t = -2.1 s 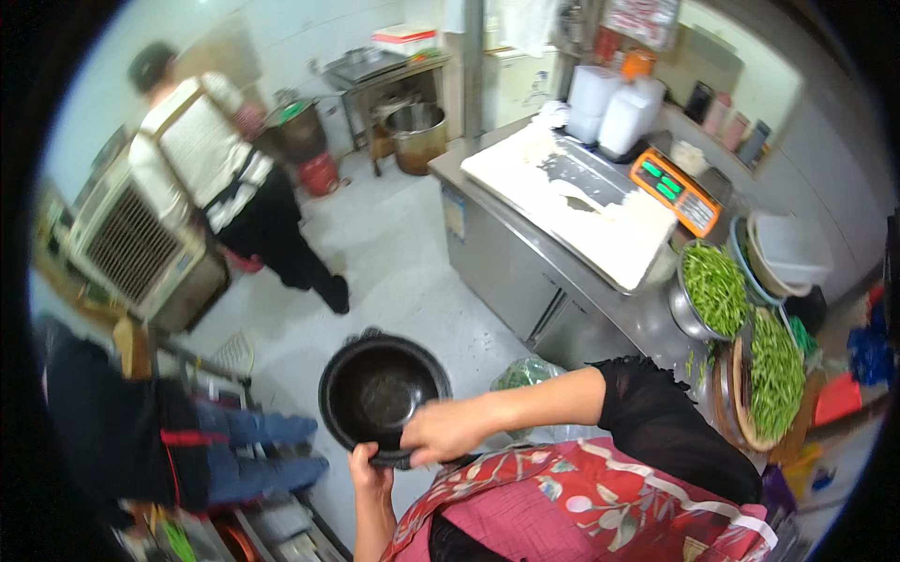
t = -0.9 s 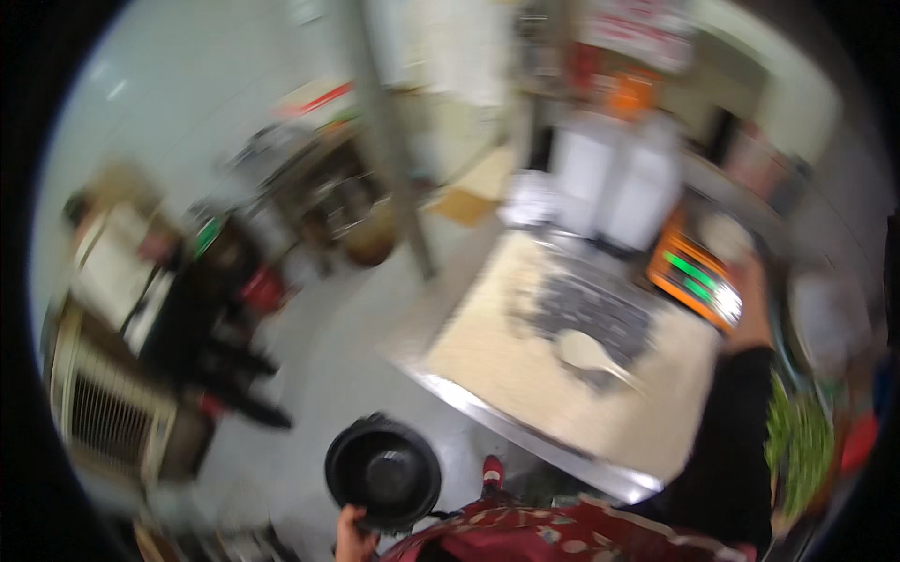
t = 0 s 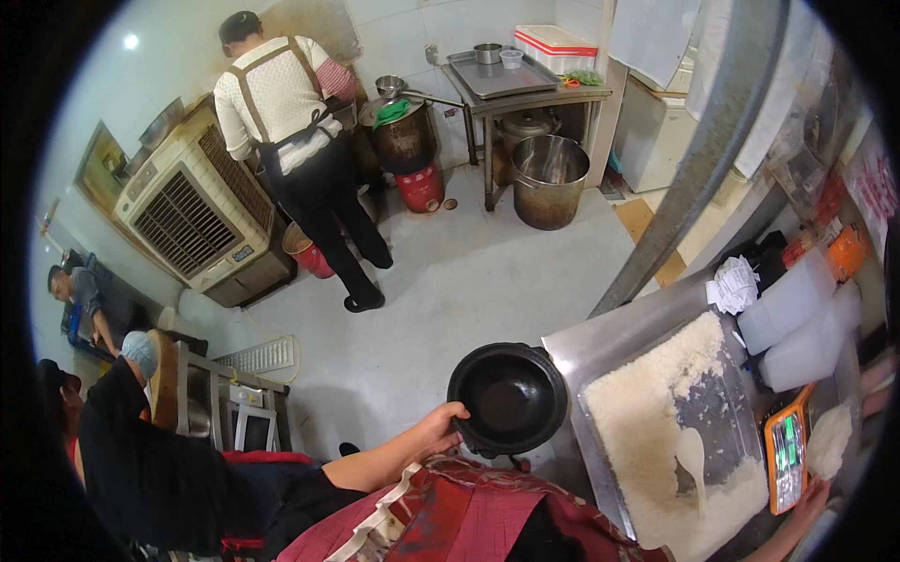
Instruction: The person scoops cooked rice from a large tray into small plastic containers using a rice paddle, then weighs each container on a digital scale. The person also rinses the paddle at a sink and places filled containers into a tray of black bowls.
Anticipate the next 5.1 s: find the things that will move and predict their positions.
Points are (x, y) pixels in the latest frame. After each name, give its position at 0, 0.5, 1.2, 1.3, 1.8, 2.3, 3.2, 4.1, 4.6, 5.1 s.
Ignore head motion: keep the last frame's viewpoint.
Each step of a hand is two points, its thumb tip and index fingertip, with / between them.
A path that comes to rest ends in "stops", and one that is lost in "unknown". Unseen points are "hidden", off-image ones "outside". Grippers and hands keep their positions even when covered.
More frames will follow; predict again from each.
black bowl: (508, 398) (391, 304) (354, 185) (350, 176) (324, 130) (311, 99) (304, 101) stops
black bowl: hidden hidden (309, 134) (309, 134) (309, 134) (309, 134) (309, 134) (284, 154) (276, 153) (273, 146)
clear round plastic container: (830, 440) (558, 326) (457, 157) (446, 149) (402, 106) (394, 94) (335, 76) (321, 120) (296, 150) (297, 131)
left hand: (466, 415)/(482, 408) (389, 345)/(410, 339) (349, 251)/(363, 246) (348, 241)/(361, 238) (332, 182)/(340, 181) (309, 140)/(313, 143) (303, 126)/(305, 132) (270, 162)/(267, 166) (259, 160)/(253, 159) (258, 140)/(264, 144)
right hand: (825, 475)/(825, 465) (659, 407)/(661, 375) (482, 150)/(471, 148) (468, 139)/(457, 139) (429, 103)/(423, 105) (410, 85)/(405, 88) (365, 80)/(369, 84) (315, 91)/(315, 96) (267, 126)/(267, 128) (285, 101)/(282, 103)

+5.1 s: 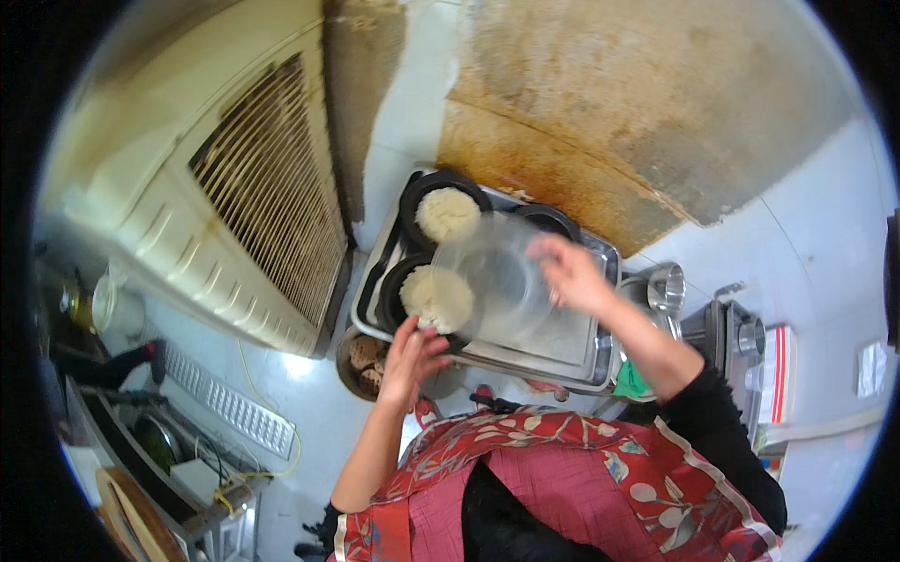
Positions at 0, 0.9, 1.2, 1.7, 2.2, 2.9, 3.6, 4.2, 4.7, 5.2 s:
black bowl: (546, 223) (538, 251) (574, 262) (521, 333) stops
black bowl: hidden hidden (628, 234) (628, 234) (614, 230) (672, 275) (670, 249) (708, 244) (670, 264) (641, 330)
clear round plastic container: (492, 278) (467, 388) (455, 388) (453, 381) (465, 396) (477, 380) (490, 382) (502, 382) (509, 378) (484, 421)
left hand: (415, 334)/(420, 319) (462, 424)/(442, 393) (448, 424)/(431, 393) (443, 410)/(432, 381) (461, 427)/(442, 397) (465, 407)/(455, 378) (483, 409)/(469, 383) (494, 411)/(478, 382) (507, 408)/(490, 383) (487, 464)/(466, 431)
right hand: (545, 271)/(531, 254) (571, 238)/(578, 229) (609, 256)/(614, 260) (577, 302)/(577, 307) (578, 236)/(585, 226) (620, 280)/(624, 279) (607, 299)/(604, 299) (622, 304)/(619, 306) (580, 315)/(571, 287) (573, 285)/(573, 281)

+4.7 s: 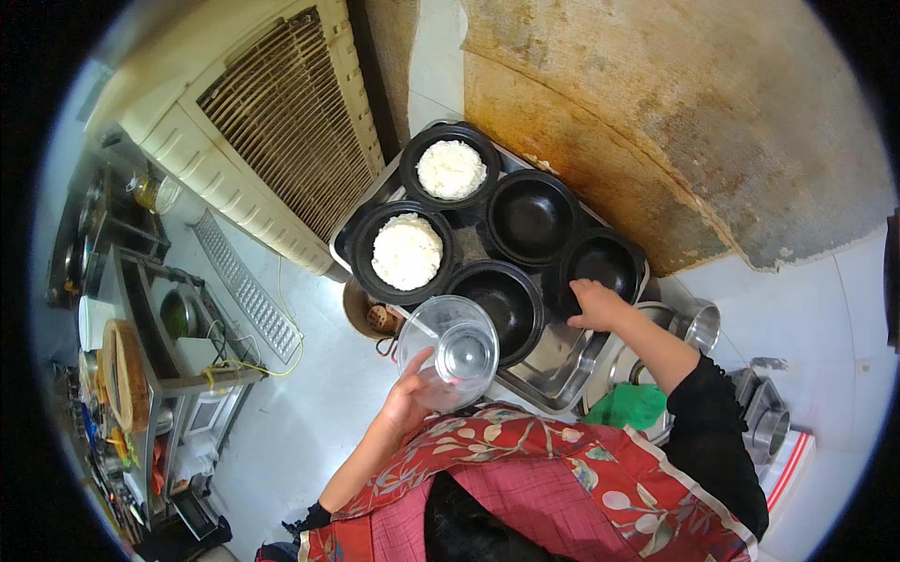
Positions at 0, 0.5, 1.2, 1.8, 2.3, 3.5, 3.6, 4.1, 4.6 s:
black bowl: (600, 270) (521, 350) hidden hidden hidden hidden hidden hidden hidden
clear round plastic container: (449, 353) (411, 386) (275, 542) outside outside outside outside outside outside
left hand: (425, 381)/(434, 351) (395, 428)/(397, 389) outside/(283, 545) outside outside outside outside outside outside
right hand: (573, 318)/(573, 283) (573, 281)/(576, 277) (293, 458)/(287, 458) outside outside outside outside outside (382, 545)/(385, 543)

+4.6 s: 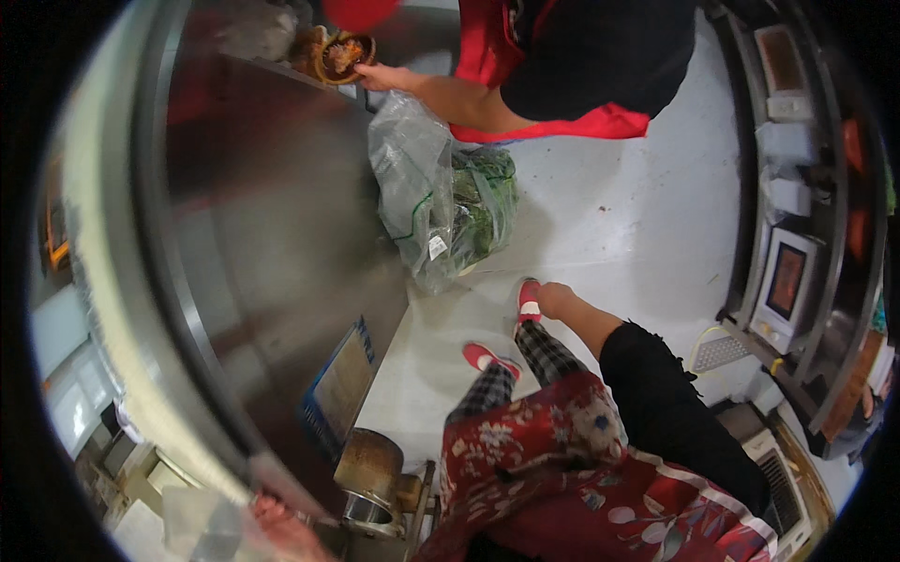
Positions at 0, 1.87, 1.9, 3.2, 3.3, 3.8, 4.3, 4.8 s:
right hand: (543, 303)/(536, 297) (705, 383)/(695, 385) (712, 378)/(701, 379) unknown

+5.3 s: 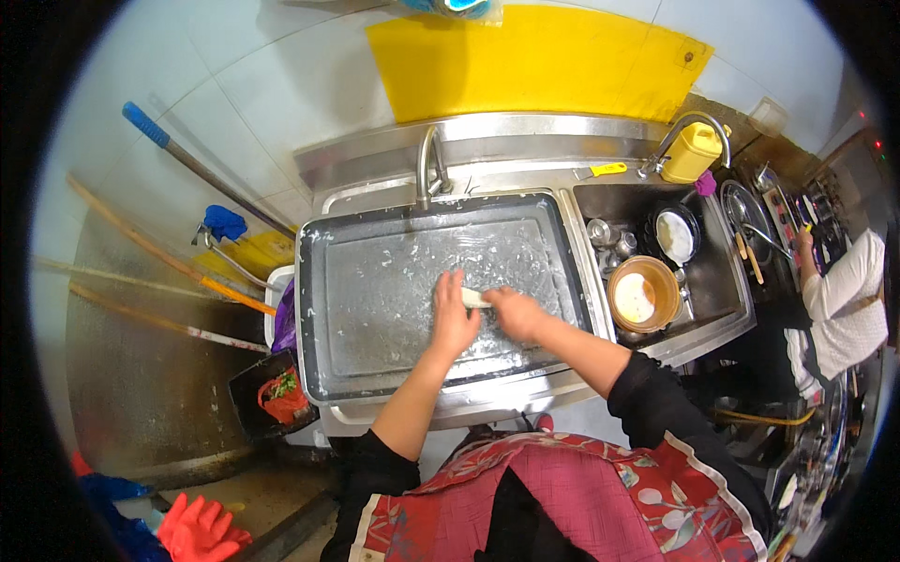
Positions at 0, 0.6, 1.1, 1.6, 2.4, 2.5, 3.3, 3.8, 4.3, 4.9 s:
white rice paddle: (474, 298) (529, 272) (464, 301) (488, 295) (470, 284) (453, 275) (411, 275) (405, 266) (433, 267) (417, 268)
left hand: (472, 307)/(456, 270) (442, 274)/(437, 266) (469, 313)/(471, 305) (490, 303)/(493, 303) (469, 289)/(473, 298) (452, 284)/(459, 291) (407, 285)/(424, 284) (417, 283)/(413, 270) (440, 285)/(445, 287) (403, 310)/(402, 294)
right hand: (501, 310)/(489, 295) (531, 286)/(528, 285) (527, 279)/(527, 283) (512, 263)/(510, 254) (524, 280)/(523, 259) (526, 263)/(521, 240) (425, 186)/(425, 189) (409, 214)/(412, 213) (432, 240)/(433, 241) (433, 191)/(434, 189)

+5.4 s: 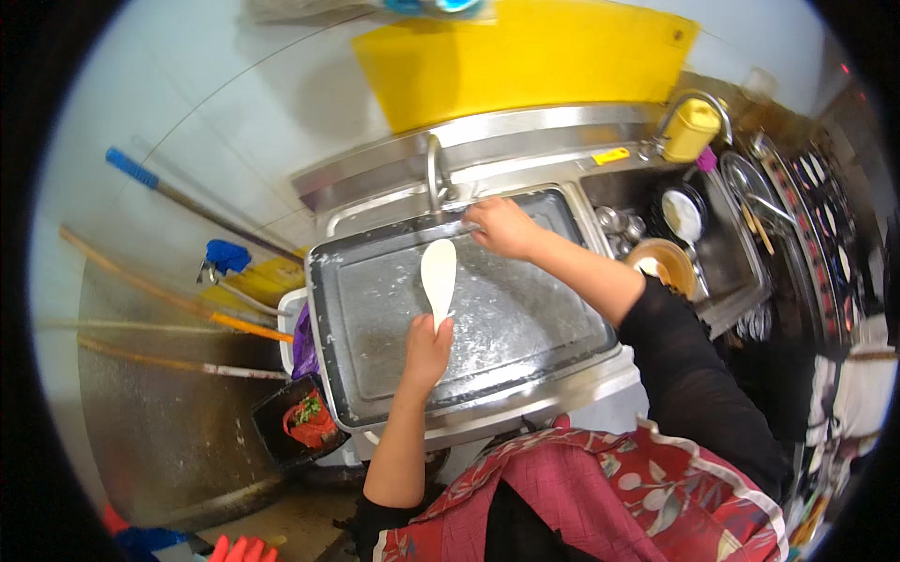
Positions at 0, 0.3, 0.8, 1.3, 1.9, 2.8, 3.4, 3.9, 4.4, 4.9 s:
white rice paddle: (439, 284) (550, 277) (646, 272) (644, 277) (705, 484) outside outside outside outside hidden
left hand: (450, 324)/(446, 323) (554, 304)/(587, 302) (353, 368)/(333, 346) (515, 318)/(513, 303) (721, 456)/(721, 449) (710, 537)/(705, 536) outside outside outside unknown
right hand: (475, 235)/(471, 226) (565, 337)/(559, 316) (652, 330)/(648, 332) (645, 333)/(646, 329) (680, 504)/(680, 497) outside outside outside outside unknown

